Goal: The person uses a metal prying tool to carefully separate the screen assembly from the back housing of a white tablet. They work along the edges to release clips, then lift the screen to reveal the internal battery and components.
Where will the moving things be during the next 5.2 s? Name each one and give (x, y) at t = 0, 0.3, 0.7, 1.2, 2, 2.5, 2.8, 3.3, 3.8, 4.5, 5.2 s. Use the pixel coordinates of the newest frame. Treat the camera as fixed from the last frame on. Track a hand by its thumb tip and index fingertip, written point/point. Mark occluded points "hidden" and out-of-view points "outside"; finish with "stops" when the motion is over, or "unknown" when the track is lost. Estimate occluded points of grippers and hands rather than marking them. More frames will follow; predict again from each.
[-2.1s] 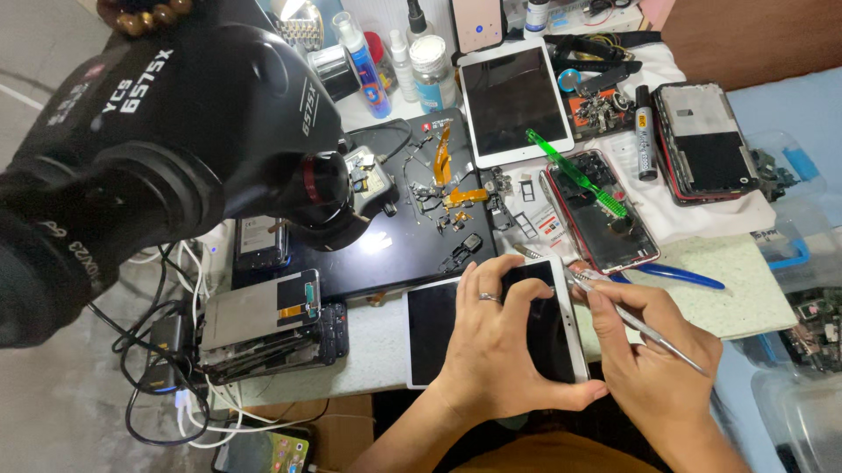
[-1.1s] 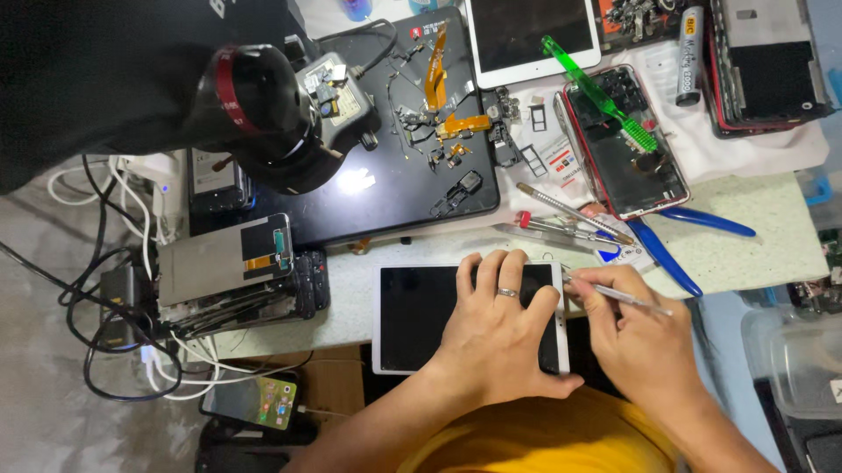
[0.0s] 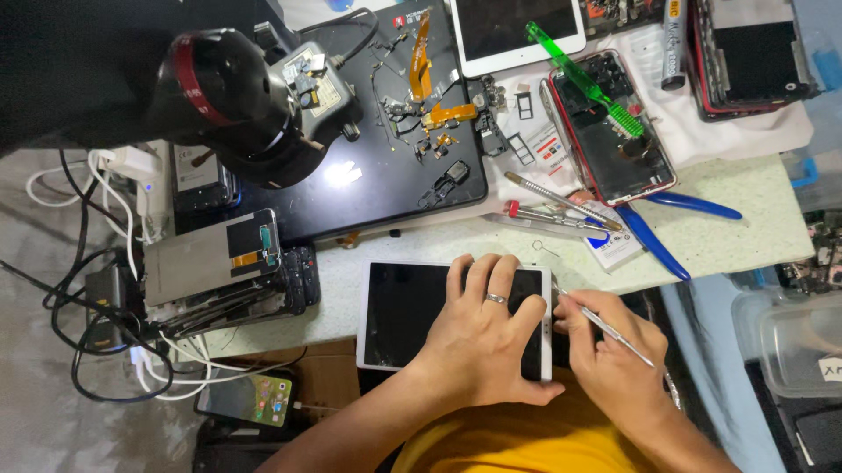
white tablet: (454, 319) (452, 322) (454, 323) (449, 314) (441, 313) (439, 315) (437, 313) (431, 312) (433, 314) (432, 313) (441, 305)
metal prying tool: (606, 328) (629, 314) (627, 304) (623, 306) (550, 246) (542, 242) (562, 267) (602, 332) (600, 338) (589, 305) (662, 45)
SIM ejector pin: (543, 248) (543, 248) (543, 248) (543, 248) (535, 249) (530, 249) (537, 264) (579, 287) (579, 299) hidden hidden
left hand: (555, 390)/(531, 309) (556, 392)/(527, 311) (558, 393)/(528, 311) (544, 397)/(525, 304) (535, 396)/(522, 301) (534, 395)/(518, 305) (528, 396)/(513, 306) (524, 395)/(509, 305) (523, 395)/(507, 310) (524, 393)/(508, 309) (534, 385)/(515, 299)
right hand: (570, 302)/(574, 293) (584, 295)/(579, 295) (595, 293)/(587, 292) (596, 294)/(582, 292) (540, 248)/(547, 244) (541, 258)/(545, 246) (558, 271)/(540, 241) (604, 318)/(588, 287) (602, 309)/(595, 293) (600, 308)/(586, 288) (639, 63)/(645, 56)

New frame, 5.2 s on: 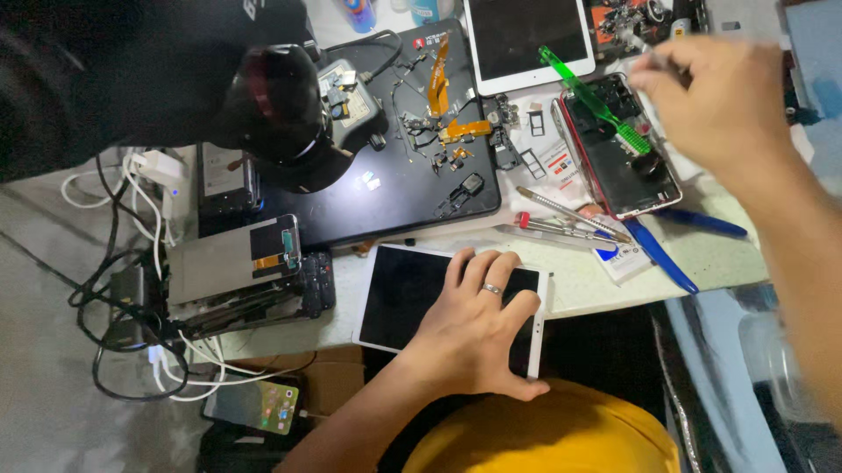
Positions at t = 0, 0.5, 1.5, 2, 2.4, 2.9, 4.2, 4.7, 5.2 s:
white tablet: (450, 309) (463, 309) (472, 344) (475, 356) (486, 323) (493, 358) (484, 317) (458, 316) (453, 315)
metal prying tool: (668, 66) (623, 217) (592, 359) (610, 398) (573, 390) (591, 336) (614, 334) (586, 358) (582, 380)
left hand: (541, 390)/(523, 305) (538, 406)/(542, 321) (448, 386)/(421, 350) (429, 393)/(417, 339) (428, 323)/(425, 275) (442, 337)/(446, 293) (385, 394)/(372, 324) (355, 377)/(351, 326) (330, 358)/(342, 307)
right hand: (647, 82)/(652, 76) (604, 229)/(601, 222) (566, 381)/(554, 342) (590, 443)/(560, 372) (548, 422)/(558, 322) (567, 353)/(568, 285) (561, 363)/(583, 292) (534, 371)/(562, 306) (535, 372)/(560, 323)

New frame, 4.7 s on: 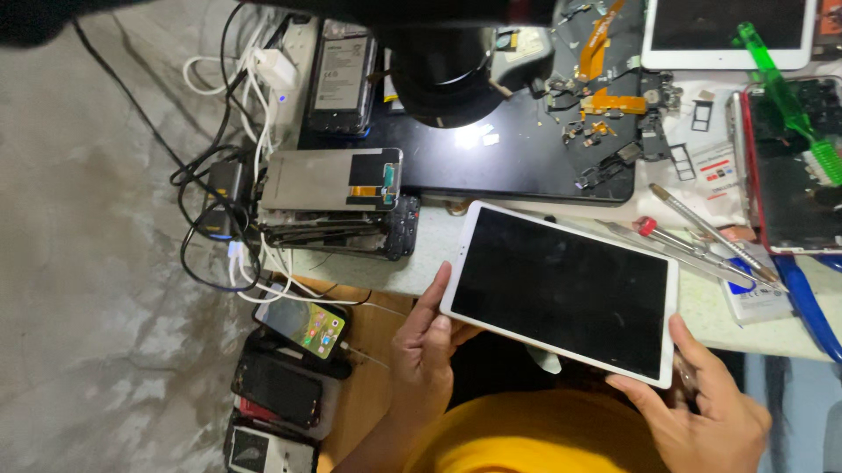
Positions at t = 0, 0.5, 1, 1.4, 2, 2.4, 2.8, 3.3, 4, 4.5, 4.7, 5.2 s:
white tablet: (560, 293) (567, 289) (558, 284) (550, 290) (615, 332) (634, 346) (632, 346) (595, 328) (637, 315) (640, 315) (646, 314) (676, 320)
metal prying tool: (687, 378) (677, 399) (656, 396) (679, 385) (708, 371) (706, 368) (699, 371) (648, 360) outside outside outside outside
left hand: (443, 318)/(447, 268) (443, 290)/(468, 244) (443, 290)/(458, 241) (430, 268)/(451, 234) (535, 331)/(577, 247) (570, 330)/(618, 261) (597, 292)/(633, 220) (577, 364)/(605, 188) (659, 333)/(693, 211) (661, 334)/(692, 207) (673, 334)/(697, 207) (710, 326)/(748, 251)
right hand: (618, 373)/(675, 319) (620, 374)/(669, 335) (610, 374)/(658, 329) (619, 354)/(672, 286) (664, 385)/(682, 329) (673, 388)/(683, 331) (672, 395)/(682, 332) (634, 387)/(636, 331) (790, 271)/(783, 246) (750, 288)/(752, 262) (756, 278)/(765, 260) (785, 280)/(786, 274)

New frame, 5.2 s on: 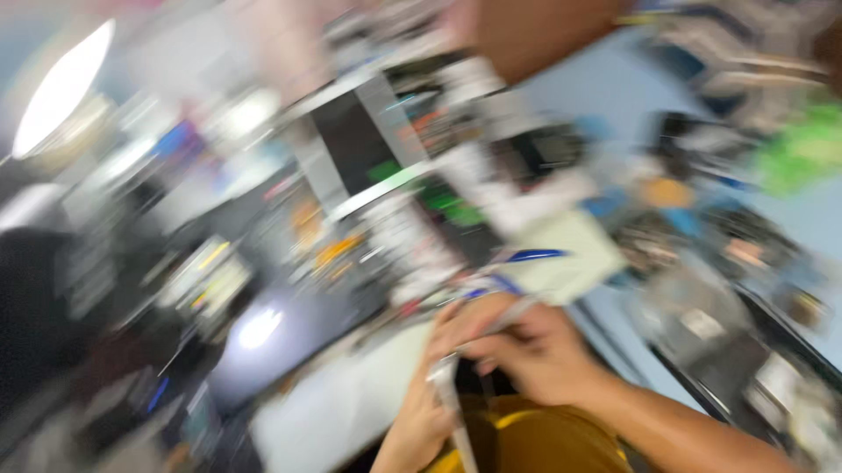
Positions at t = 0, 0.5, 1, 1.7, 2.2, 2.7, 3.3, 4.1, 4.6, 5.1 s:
white tablet: (451, 407) (493, 386) (496, 446) (483, 469) outside outside outside stops
metal prying tool: (507, 318) (486, 294) (432, 340) (390, 368) (422, 363) (483, 389) (507, 395) (522, 435) (517, 433) (503, 402)
left hand: (456, 413)/(466, 316) (461, 368)/(471, 288) (470, 439)/(452, 341) outside/(428, 364) outside/(415, 388) (434, 456)/(420, 360) (409, 424)/(408, 356) (421, 428)/(405, 364) stops
right hand: (475, 344)/(473, 340) (477, 318)/(471, 314) (430, 374)/(440, 381) (403, 427)/(423, 426) (414, 396)/(403, 402) (454, 412)/(446, 405) (476, 427)/(469, 409) (483, 451)/(471, 442) (484, 447)/(477, 432) (471, 439)/(462, 427)

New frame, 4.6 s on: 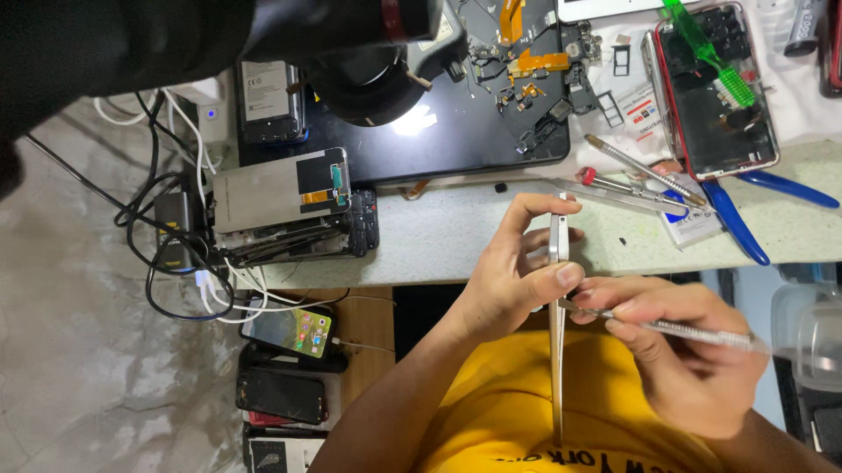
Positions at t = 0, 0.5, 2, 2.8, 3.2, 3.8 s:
metal prying tool: (684, 331) (686, 295) (695, 342) (680, 349) (702, 383) (692, 432)
left hand: (572, 275)/(567, 208) (569, 279)/(565, 215) (587, 269)/(572, 212) (581, 277)/(570, 219) (590, 272)/(573, 214) (596, 279)/(573, 213)
right hand: (627, 325)/(632, 307) (618, 311)/(613, 295) (615, 334)/(610, 308) (622, 344)/(620, 327) (616, 359)/(613, 340) (617, 374)/(620, 359)

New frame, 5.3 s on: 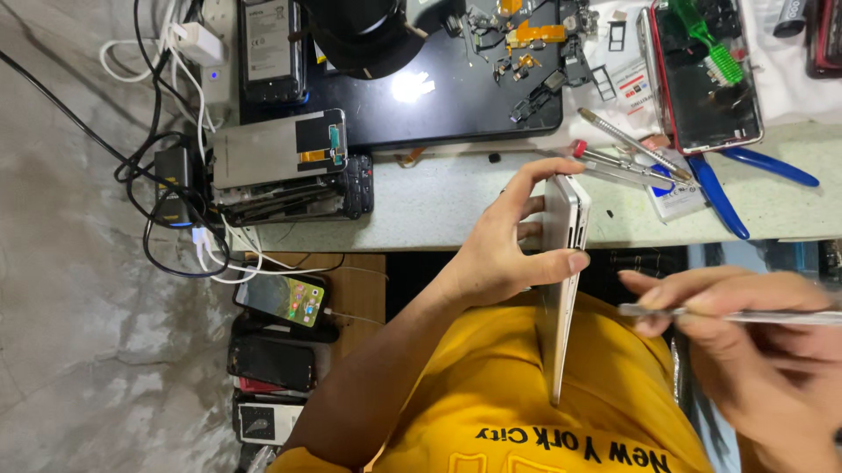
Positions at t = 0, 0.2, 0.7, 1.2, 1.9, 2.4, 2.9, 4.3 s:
white tablet: (562, 285) (563, 284) (562, 285) (565, 289) (566, 287) (567, 284) (570, 285) (615, 137)
metal prying tool: (737, 315) (702, 336) (689, 345) (681, 370) (682, 355) (682, 417) (661, 419) (752, 240)
left hand: (579, 263)/(574, 167) (579, 261)/(571, 166) (582, 270)/(572, 174) (589, 276)/(579, 179) (587, 266)/(571, 165) (585, 270)/(574, 169) (591, 277)/(575, 176) (661, 119)/outside
right hand: (688, 323)/(693, 313) (626, 332)/(626, 317) (610, 341)/(614, 327) (599, 352)/(603, 334) (612, 353)/(612, 342) (598, 379)/(601, 364) (601, 383)/(592, 371) (653, 231)/(654, 226)

